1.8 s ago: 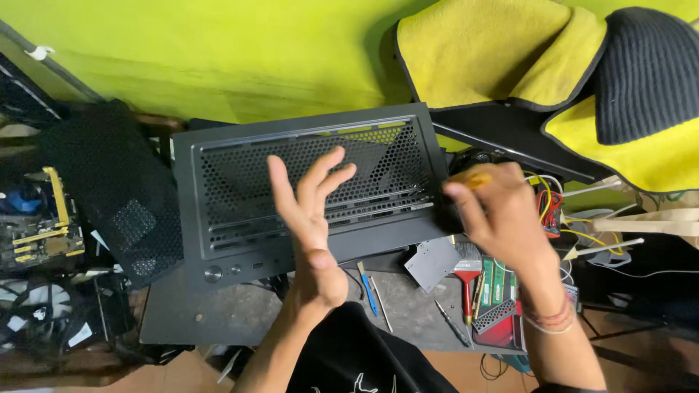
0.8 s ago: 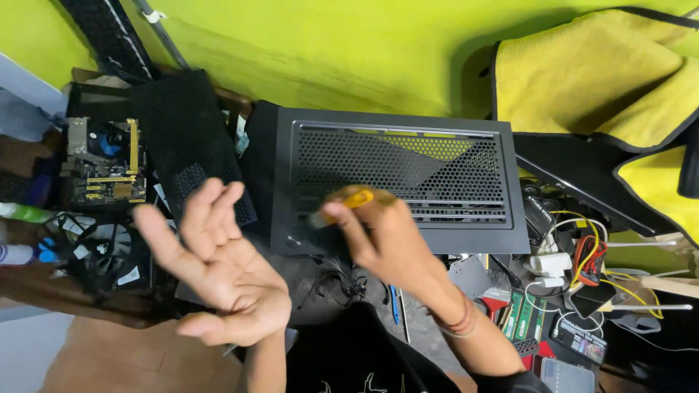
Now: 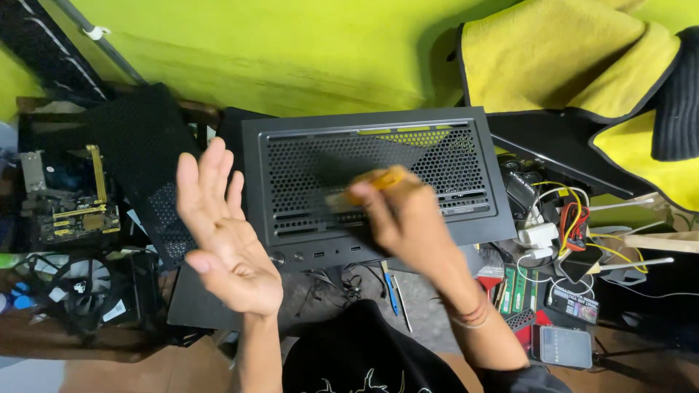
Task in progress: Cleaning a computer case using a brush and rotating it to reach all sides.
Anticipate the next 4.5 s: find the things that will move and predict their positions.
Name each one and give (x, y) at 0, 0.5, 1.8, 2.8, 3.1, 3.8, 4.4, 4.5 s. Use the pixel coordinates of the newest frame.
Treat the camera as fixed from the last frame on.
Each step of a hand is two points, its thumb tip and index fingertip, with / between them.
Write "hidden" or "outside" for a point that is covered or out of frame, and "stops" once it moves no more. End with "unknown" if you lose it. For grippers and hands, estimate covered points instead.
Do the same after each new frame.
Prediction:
yellow-handled brush: (369, 187) (330, 209) (358, 233) (387, 242) (408, 242) (409, 248) (384, 239) (394, 242)
left hand: (190, 257)/(187, 156) (157, 240)/(192, 149) (297, 270)/(256, 232) (318, 271)/(312, 238) (335, 269)/(352, 234) (381, 274)/(357, 236) (353, 266)/(350, 255) (363, 270)/(360, 259)
right hand: (360, 189)/(355, 195) (314, 212)/(314, 230) (329, 246)/(335, 256) (353, 255)/(378, 266) (387, 259)/(400, 258) (386, 261)/(394, 260) (378, 261)/(375, 249) (404, 242)/(396, 225)

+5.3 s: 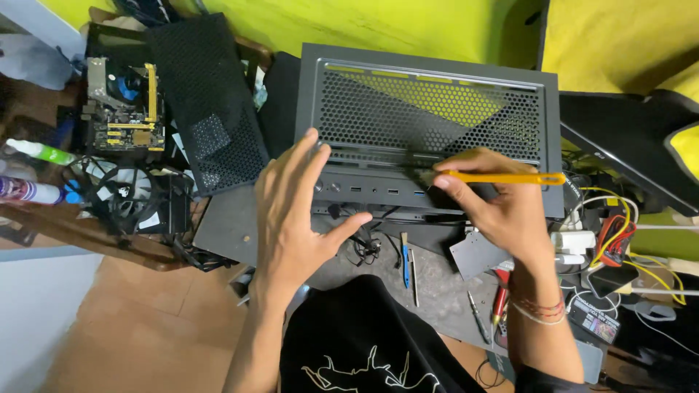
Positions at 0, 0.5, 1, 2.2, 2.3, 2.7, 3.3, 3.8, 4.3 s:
yellow-handled brush: (491, 178) (421, 179) (368, 175) (356, 190) (360, 192) (374, 210) (365, 206) (377, 213) (347, 218)
left hand: (369, 211)/(326, 149) (362, 207)/(314, 147) (342, 204)/(329, 156) (341, 182)/(353, 184) (338, 180)/(350, 188) (344, 184)/(366, 190) (330, 182)/(359, 189) (344, 179)/(364, 190) (357, 185)/(355, 188)
right hand: (437, 180)/(439, 169) (375, 188)/(371, 187) (350, 198)/(342, 184) (489, 146)/(491, 141) (491, 148)/(492, 141) (484, 148)/(487, 139) (487, 151)/(491, 142) (485, 149)/(489, 140) (486, 155)/(489, 146)

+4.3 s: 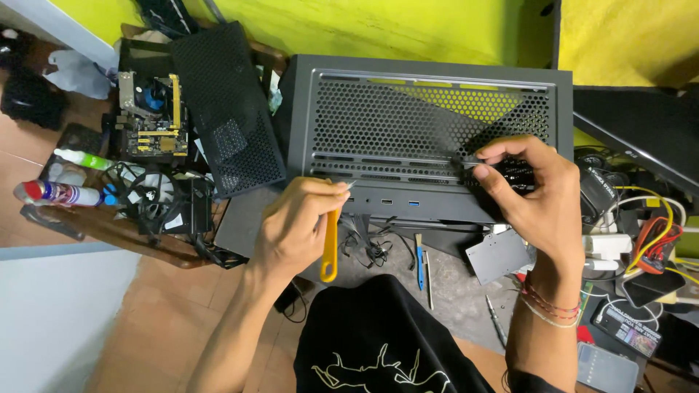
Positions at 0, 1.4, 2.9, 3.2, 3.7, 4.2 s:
yellow-handled brush: (331, 231) (403, 219) (372, 213) (394, 203) (445, 226) (434, 236)
left hand: (343, 199)/(338, 202) (383, 193)/(398, 200) (402, 193)/(404, 193) (417, 197)/(417, 195) (400, 203)/(430, 206) (396, 203)/(418, 220)

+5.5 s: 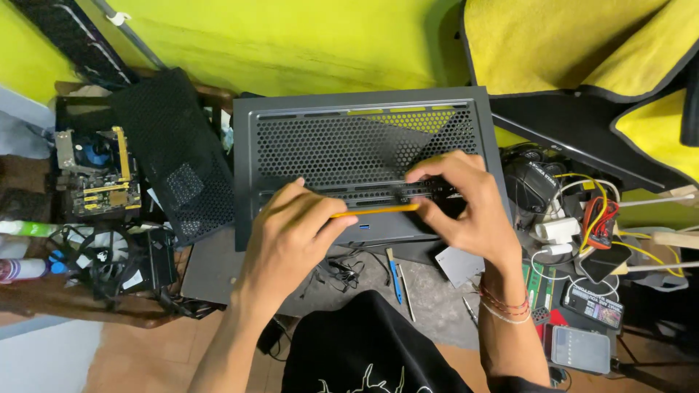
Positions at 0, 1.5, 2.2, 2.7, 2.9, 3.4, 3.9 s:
yellow-handled brush: (366, 212) (578, 213) (444, 239) (285, 266) (288, 213) (339, 177) (348, 176)
left hand: (355, 215)/(348, 214) (493, 225)/(475, 219) (335, 269)/(343, 272) (234, 260)/(221, 249) (238, 254)/(215, 233) (208, 147)/(202, 112) (221, 134)/(235, 114)
right hand: (408, 199)/(407, 178) (587, 188)/(559, 211) (451, 254)/(438, 247) (292, 279)/(284, 276) (293, 228)/(288, 224) (345, 196)/(333, 184) (339, 199)/(339, 180)

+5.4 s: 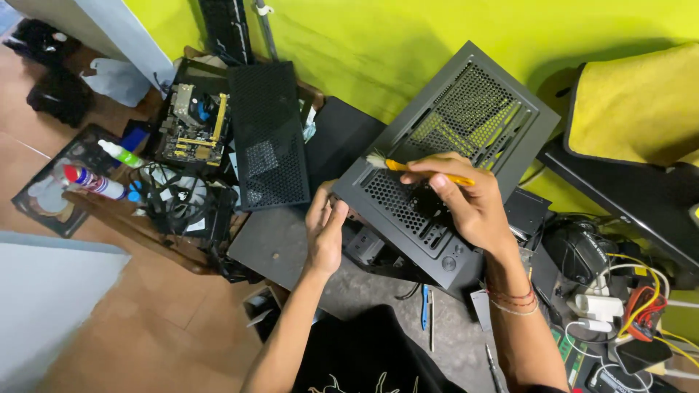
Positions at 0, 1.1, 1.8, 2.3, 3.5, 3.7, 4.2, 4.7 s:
dark gray computer case: (446, 164) (434, 155) (434, 156) (436, 158) (465, 155) (461, 160) (462, 168) (460, 174)
yellow-handled brush: (417, 170) (448, 185) (452, 181) (451, 186) (514, 194) (530, 192) (487, 225) (481, 254)
left hand: (345, 204)/(350, 185) (348, 212)/(357, 202) (353, 213)/(362, 200) (349, 219)/(357, 199) (414, 200)/(411, 211) (416, 194)/(413, 205) (416, 195)/(416, 202) (425, 210)/(425, 212)
right hand: (435, 177)/(412, 169) (462, 193)/(440, 184) (464, 183)/(445, 179) (464, 188)/(444, 183) (528, 197)/(502, 187) (546, 200)/(522, 187) (503, 232)/(475, 221) (498, 262)/(469, 250)

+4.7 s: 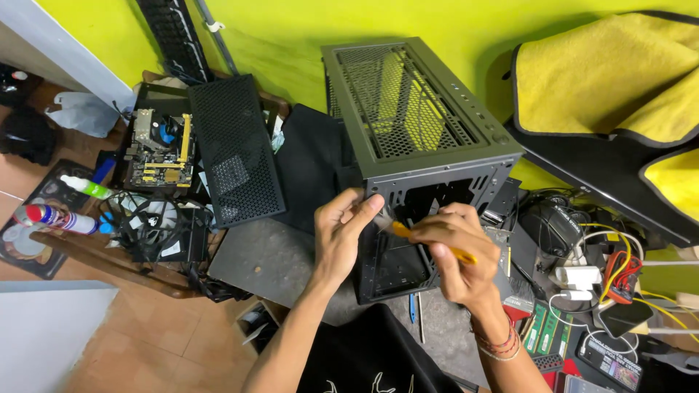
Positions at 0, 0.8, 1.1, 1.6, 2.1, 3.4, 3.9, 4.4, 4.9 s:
dark gray computer case: (415, 164) (406, 163) (405, 166) (404, 166) (403, 164) (378, 176) (357, 187) (357, 199) (371, 191)
yellow-handled brush: (423, 239) (414, 202) (412, 206) (401, 199) (412, 216) (394, 251) (421, 262) (418, 237) (428, 218)
left hand: (376, 203)/(378, 205) (366, 209)/(367, 190) (370, 228)/(368, 217) (363, 227)/(362, 217) (360, 216)/(357, 201) (346, 227)/(357, 234) (320, 219)/(336, 229) (309, 198)/(329, 217) (338, 179)/(343, 193)
right hand: (437, 244)/(413, 237) (424, 215)/(405, 196) (417, 214)/(400, 196) (414, 214)/(393, 198) (427, 220)/(404, 220) (389, 262)/(388, 263) (421, 272)/(410, 259) (429, 228)/(409, 237) (439, 205)/(420, 209)

